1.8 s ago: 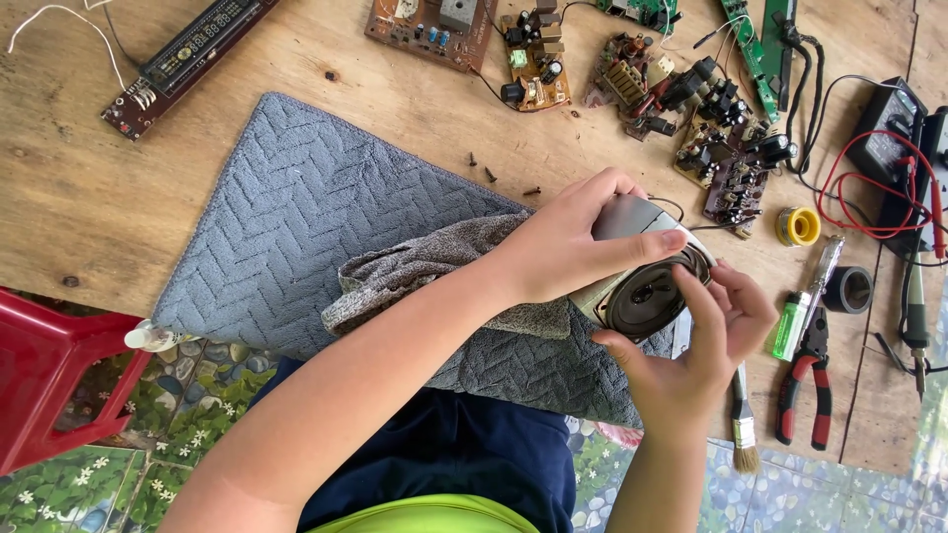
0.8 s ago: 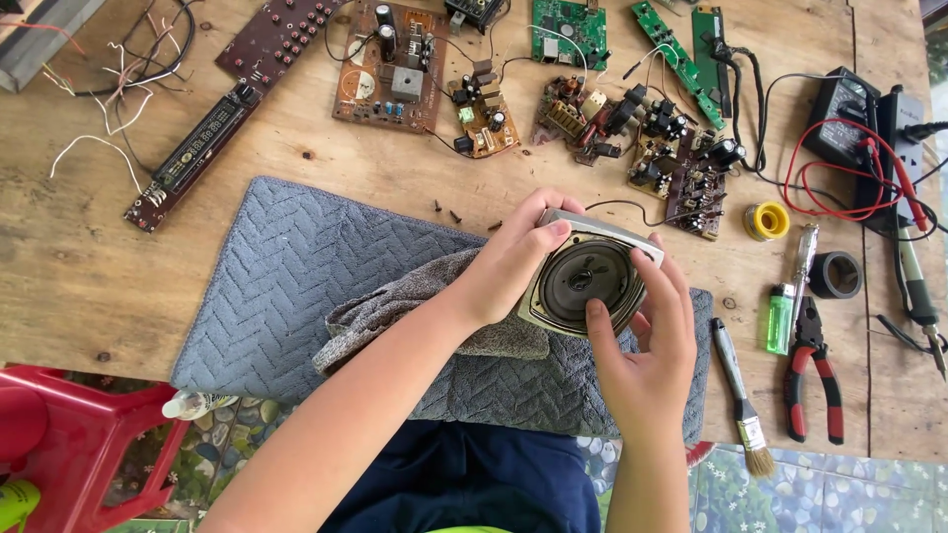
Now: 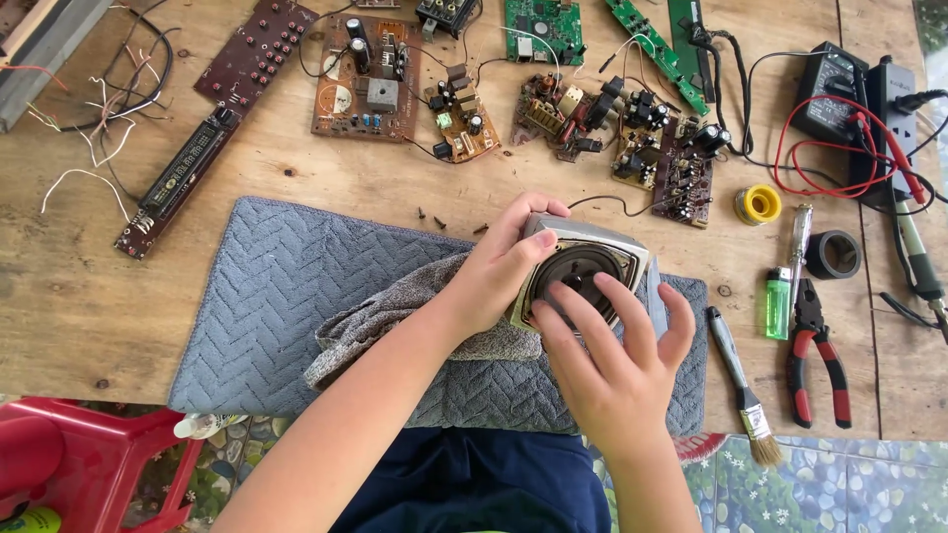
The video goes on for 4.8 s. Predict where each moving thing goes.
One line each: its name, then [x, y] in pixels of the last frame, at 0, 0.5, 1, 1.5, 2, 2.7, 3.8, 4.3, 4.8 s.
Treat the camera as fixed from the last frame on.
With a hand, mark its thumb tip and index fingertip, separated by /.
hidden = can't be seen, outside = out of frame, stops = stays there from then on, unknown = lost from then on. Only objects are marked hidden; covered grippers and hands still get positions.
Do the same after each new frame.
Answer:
small silver-grey speaker: [581, 277] [577, 279] [578, 282] [573, 284] [575, 280] [574, 278] [581, 262] stops
left hand: [550, 237]/[567, 223] [553, 238]/[573, 229] [549, 241]/[573, 233] [550, 236]/[575, 235] [551, 233]/[574, 233] [560, 251]/[565, 222] [580, 270]/[559, 215] [586, 263]/[569, 204] [582, 267]/[570, 202]
right hand: [550, 311]/[540, 309] [545, 314]/[532, 299] [545, 322]/[530, 307] [546, 327]/[526, 309] [545, 319]/[530, 305] [585, 362]/[596, 331] [592, 348]/[613, 307] [593, 345]/[622, 298] [584, 349]/[612, 303]

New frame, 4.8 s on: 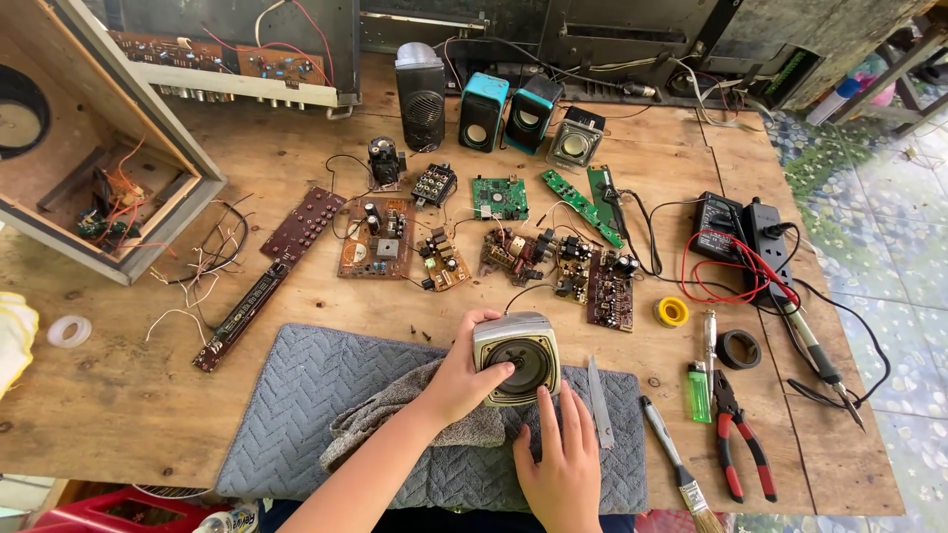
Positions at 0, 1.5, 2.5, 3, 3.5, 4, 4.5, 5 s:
small silver-grey speaker: [515, 358] [522, 323] [521, 326] [522, 326] [530, 327] [534, 326] [527, 329] [518, 326]
bare steel knife blade: [598, 403] [598, 403] [597, 389] [595, 393] [538, 396] [454, 366] [692, 457] [801, 501]
left hand: [513, 366]/[505, 323] [507, 314]/[508, 272] [508, 313]/[512, 275] [508, 313]/[512, 275] [511, 308]/[511, 276] [500, 307]/[502, 276] [512, 311]/[515, 280] [512, 311]/[516, 281]
right hand: [528, 428]/[541, 392] [550, 389]/[568, 352] [591, 405]/[608, 414] [593, 392]/[593, 406] [542, 404]/[538, 410] [455, 376]/[467, 383] [682, 485]/[678, 483] [803, 520]/outside

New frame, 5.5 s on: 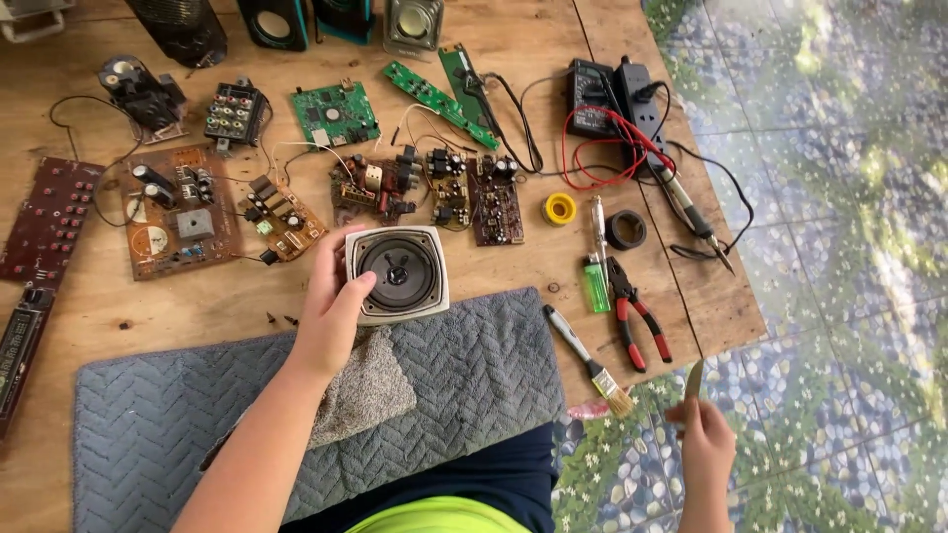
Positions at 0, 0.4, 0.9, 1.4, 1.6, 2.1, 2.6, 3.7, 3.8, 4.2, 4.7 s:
small silver-grey speaker: [397, 272] [399, 271] [423, 267] [459, 248] [461, 259] [448, 273] stops
bare steel knife blade: [692, 392] [722, 405] [634, 319] [655, 329] [644, 350] [410, 459] [438, 392] [445, 371] [415, 408] [414, 409] [392, 430]
red and black pliers: [631, 308] [631, 308] [631, 308] [612, 322] [596, 335] [415, 432] [389, 475] [382, 473] [388, 470] [391, 466] [398, 472]
left hand: [371, 274]/[371, 232] [375, 275]/[372, 229] [423, 272]/[403, 226] [492, 270]/[453, 211] [502, 306]/[480, 250] [376, 467]/[454, 433] [341, 494]/[404, 502] [340, 476]/[392, 499] [350, 468]/[400, 497] [358, 465]/[407, 488] [367, 472]/[413, 496]
right hand: [693, 400]/[671, 412] [729, 425]/[705, 425] [639, 338]/[638, 339] [667, 352]/[646, 366] [650, 388]/[632, 404] [440, 472]/[437, 476] [463, 407]/[455, 413] [463, 389]/[486, 406] [454, 418]/[452, 434] [452, 414]/[458, 425] [428, 435]/[438, 441]

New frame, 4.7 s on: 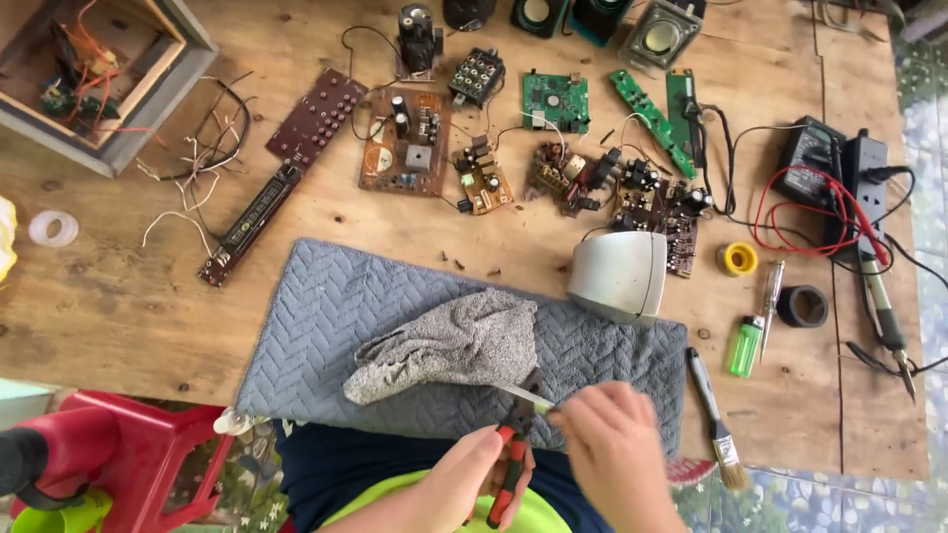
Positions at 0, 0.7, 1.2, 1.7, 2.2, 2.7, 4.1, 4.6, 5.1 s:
bare steel knife blade: [530, 398] [567, 393] [517, 419] [545, 427] [523, 429] [533, 418] [532, 461] [530, 466] [526, 468]
red and black pliers: [511, 440] [505, 439] [515, 450] [513, 454] [521, 457] [505, 443] [458, 413] [452, 420] [462, 420]
left hand: [503, 425]/[531, 467] [495, 420]/[528, 461] [504, 434]/[531, 478] [501, 450]/[528, 476] [515, 448]/[537, 475] [498, 435]/[524, 462] [510, 452]/[504, 434] [502, 460]/[495, 440] [509, 462]/[504, 445]
right hand: [557, 419]/[562, 429] [590, 415]/[581, 412] [553, 429]/[543, 433] [586, 431]/[582, 439] [564, 427]/[561, 448] [575, 427]/[571, 440] [579, 471]/[577, 493] [581, 476]/[576, 500] [575, 475]/[572, 501]

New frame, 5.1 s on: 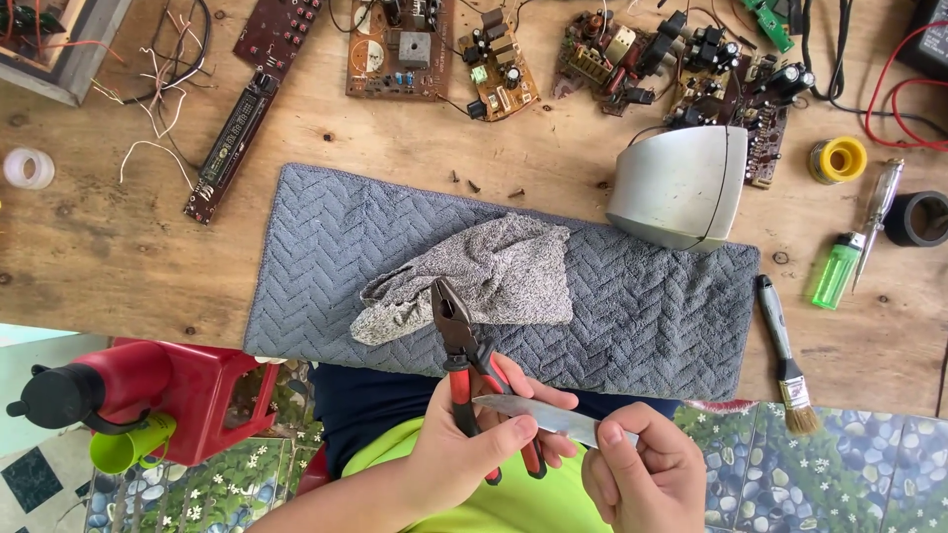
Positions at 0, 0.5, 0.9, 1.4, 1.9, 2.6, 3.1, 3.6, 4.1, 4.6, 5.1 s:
bare steel knife blade: [551, 419] [549, 406] [549, 403] [552, 395] [569, 372] [655, 300] [595, 320] [531, 340] [511, 322] [519, 322] [569, 315]
red and black pliers: [471, 370] [461, 362] [481, 349] [521, 359] [554, 385] [550, 382] [544, 371] [527, 361] [505, 356] [495, 357] [504, 358]
left hand: [529, 418]/[523, 397] [521, 402]/[522, 381] [534, 399]/[529, 380] [555, 395]/[570, 404] [552, 429]/[578, 404] [547, 441]/[571, 413] [545, 428]/[566, 400] [537, 414]/[552, 383] [512, 410]/[526, 377] [499, 409]/[520, 375] [502, 414]/[526, 381]
right hand: [610, 424]/[606, 452] [612, 420]/[602, 443] [649, 385]/[566, 411] [584, 422]/[582, 421] [597, 393]/[603, 403] [672, 336]/[665, 330] [632, 341]/[612, 337] [554, 358]/[577, 372] [540, 340]/[573, 358] [555, 346]/[547, 349] [608, 351]/[589, 333]

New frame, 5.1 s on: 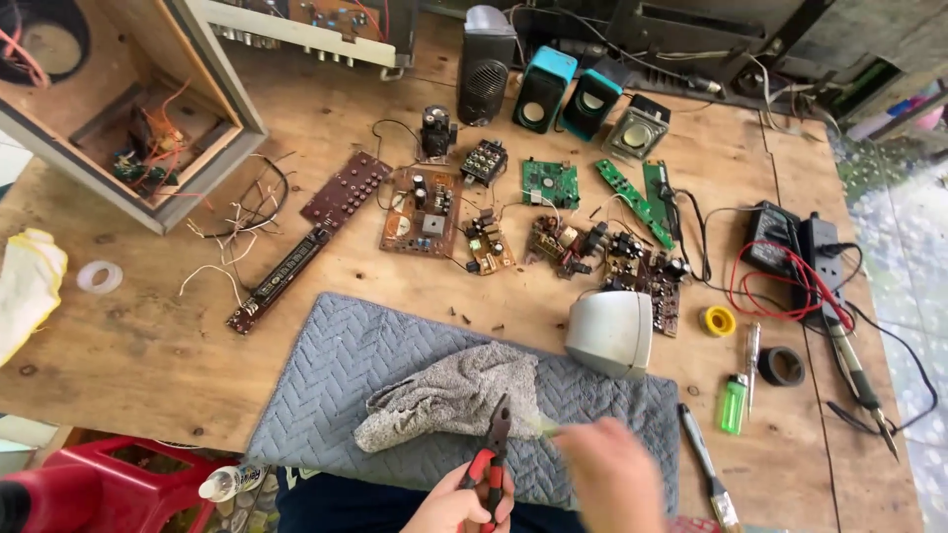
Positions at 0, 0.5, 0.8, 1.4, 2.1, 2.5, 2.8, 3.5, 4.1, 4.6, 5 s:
bare steel knife blade: [539, 425] [570, 402] [571, 407] [497, 451] [584, 383] [512, 435] [524, 433] [553, 427] [525, 431] [553, 456] [518, 476]
red and black pliers: [487, 463] [481, 469] [480, 473] [485, 466] [486, 473] [489, 479] [490, 477] [501, 473] [501, 478] [468, 468] [455, 469]
left hand: [486, 516]/[505, 485] [482, 521]/[499, 489] [486, 529]/[502, 492] [488, 526]/[499, 495] [481, 529]/[505, 500] [485, 532]/[510, 505] [487, 530]/[511, 507] [494, 529]/[512, 512] outside/[519, 513] [490, 515]/[500, 493] [470, 527]/[488, 490]
right hand: [571, 456]/[555, 440] [598, 431]/[595, 435] [584, 449]/[575, 441] [520, 462]/[539, 472] [607, 414]/[603, 425] [548, 453]/[531, 448] [576, 451]/[557, 431] [586, 449]/[567, 449] [555, 449]/[542, 446] [572, 489]/outside [535, 494]/outside

